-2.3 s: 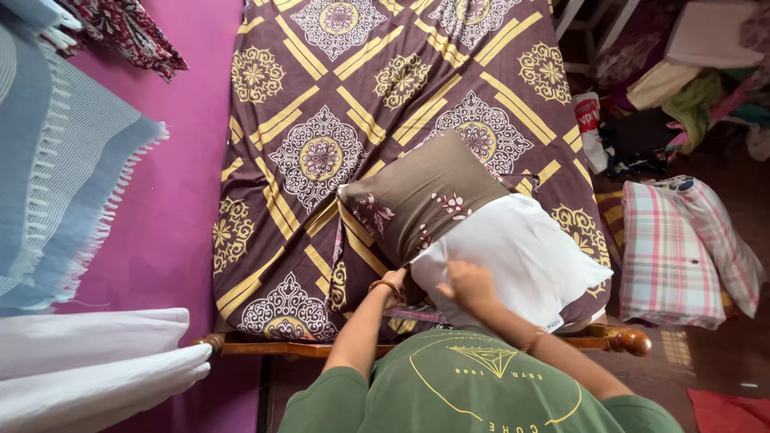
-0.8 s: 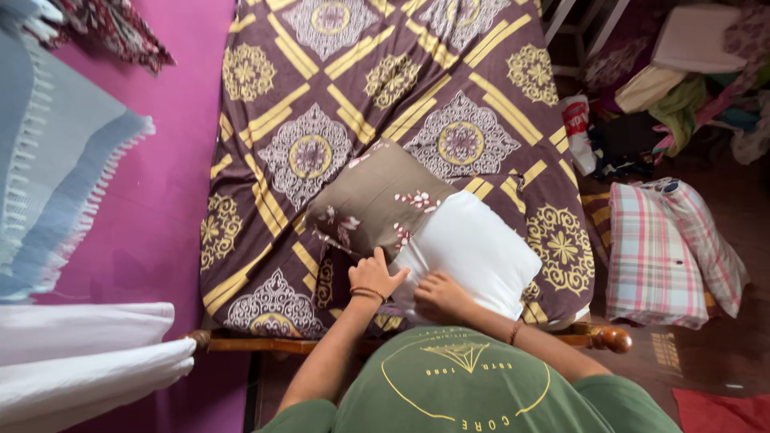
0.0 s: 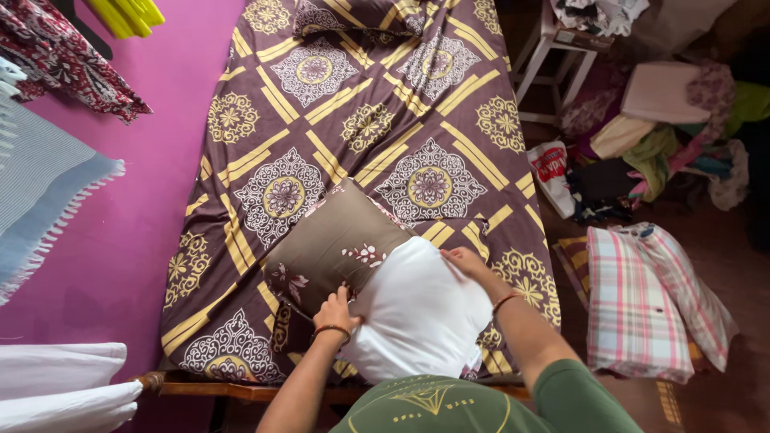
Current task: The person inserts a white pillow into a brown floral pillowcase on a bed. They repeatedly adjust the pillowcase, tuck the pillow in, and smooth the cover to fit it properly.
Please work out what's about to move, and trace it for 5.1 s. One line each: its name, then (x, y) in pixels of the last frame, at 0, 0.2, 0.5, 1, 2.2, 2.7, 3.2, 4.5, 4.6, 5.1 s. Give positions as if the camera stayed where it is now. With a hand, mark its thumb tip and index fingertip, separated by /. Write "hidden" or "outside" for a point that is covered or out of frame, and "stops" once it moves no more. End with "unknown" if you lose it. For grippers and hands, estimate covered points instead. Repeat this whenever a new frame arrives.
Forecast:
white pillow: (419, 307) (414, 312) (406, 320) (397, 326) (405, 336) (411, 319) (427, 323) (454, 295) (456, 290) (444, 296)
brown floral pillowcase: (337, 250) (332, 248) (335, 249) (334, 234) (340, 235) (373, 227) (374, 224) (353, 251) (350, 249) (344, 254)
left hand: (361, 320)/(343, 291) (356, 328)/(338, 301) (345, 344)/(324, 319) (376, 278)/(381, 255) (395, 268)/(395, 267) (351, 282)/(348, 262) (343, 295)/(348, 287) (406, 324)/(400, 345) (402, 335)/(396, 349) (338, 319)/(340, 334)
right hand: (436, 250)/(448, 252) (422, 258)/(427, 269) (416, 285)/(415, 286) (406, 309)/(406, 302) (388, 313)/(408, 311) (444, 287)/(442, 286) (464, 287)/(471, 283) (387, 263)/(385, 251) (382, 276)/(384, 269) (398, 329)/(389, 322)

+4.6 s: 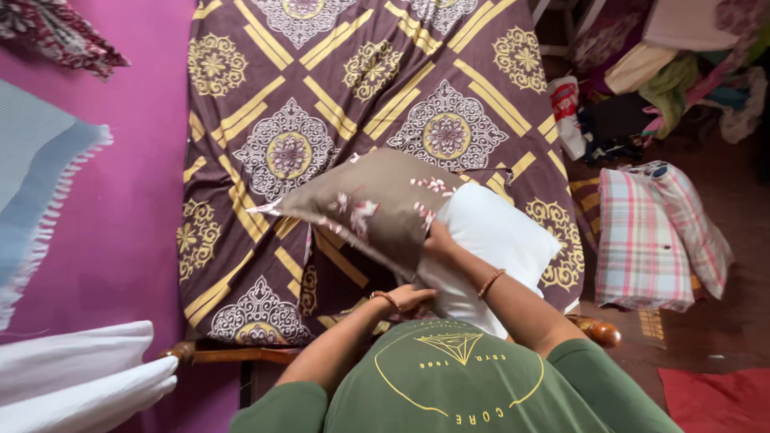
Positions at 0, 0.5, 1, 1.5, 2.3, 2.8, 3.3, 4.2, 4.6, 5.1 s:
white pillow: (491, 243) (479, 249) (458, 255) (433, 258) (432, 282) (432, 284) (433, 292) (442, 297) (437, 291) (437, 278)
brown floral pillowcase: (375, 207) (370, 212) (359, 201) (399, 131) (413, 182) (415, 188) (415, 201) (416, 198) (419, 207) (414, 196)
left hand: (437, 291)/(430, 305) (369, 279)/(368, 293) (391, 262)/(381, 276) (348, 216)/(353, 213) (400, 201)/(400, 186) (362, 225)/(362, 205) (352, 282)/(351, 273) (422, 268)/(425, 259) (360, 271)/(365, 247) (378, 255)/(362, 240)
right hand: (412, 233)/(412, 225) (436, 286)/(426, 279) (474, 210)/(488, 207) (491, 234)/(488, 238) (425, 233)/(430, 199) (495, 232)/(489, 203) (500, 263)/(494, 237) (452, 243)/(442, 226) (503, 258)/(493, 237) (488, 228)/(475, 240)

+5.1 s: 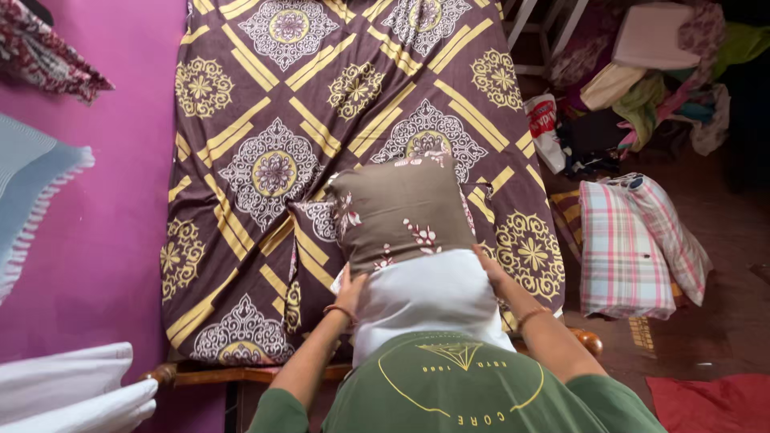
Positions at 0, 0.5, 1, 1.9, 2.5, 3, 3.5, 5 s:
white pillow: (426, 292) (453, 297) (428, 297) (407, 300) (424, 316) (401, 310) (396, 320) (447, 336)
brown floral pillowcase: (402, 210) (433, 162) (425, 185) (411, 199) (399, 208) (399, 206) (397, 224) (390, 249)
left hand: (366, 271)/(350, 256) (398, 257)/(395, 247) (367, 286)/(369, 284) (405, 226)/(371, 183) (389, 297)/(390, 286) (345, 268)/(341, 257) (332, 305)/(331, 305) (323, 301)/(322, 293)
right hand: (475, 241)/(463, 253) (466, 241)/(463, 235) (377, 262)/(381, 253) (424, 312)/(426, 284) (433, 275)/(427, 243) (454, 268)/(461, 261) (474, 295)/(467, 282) (487, 272)/(482, 271)

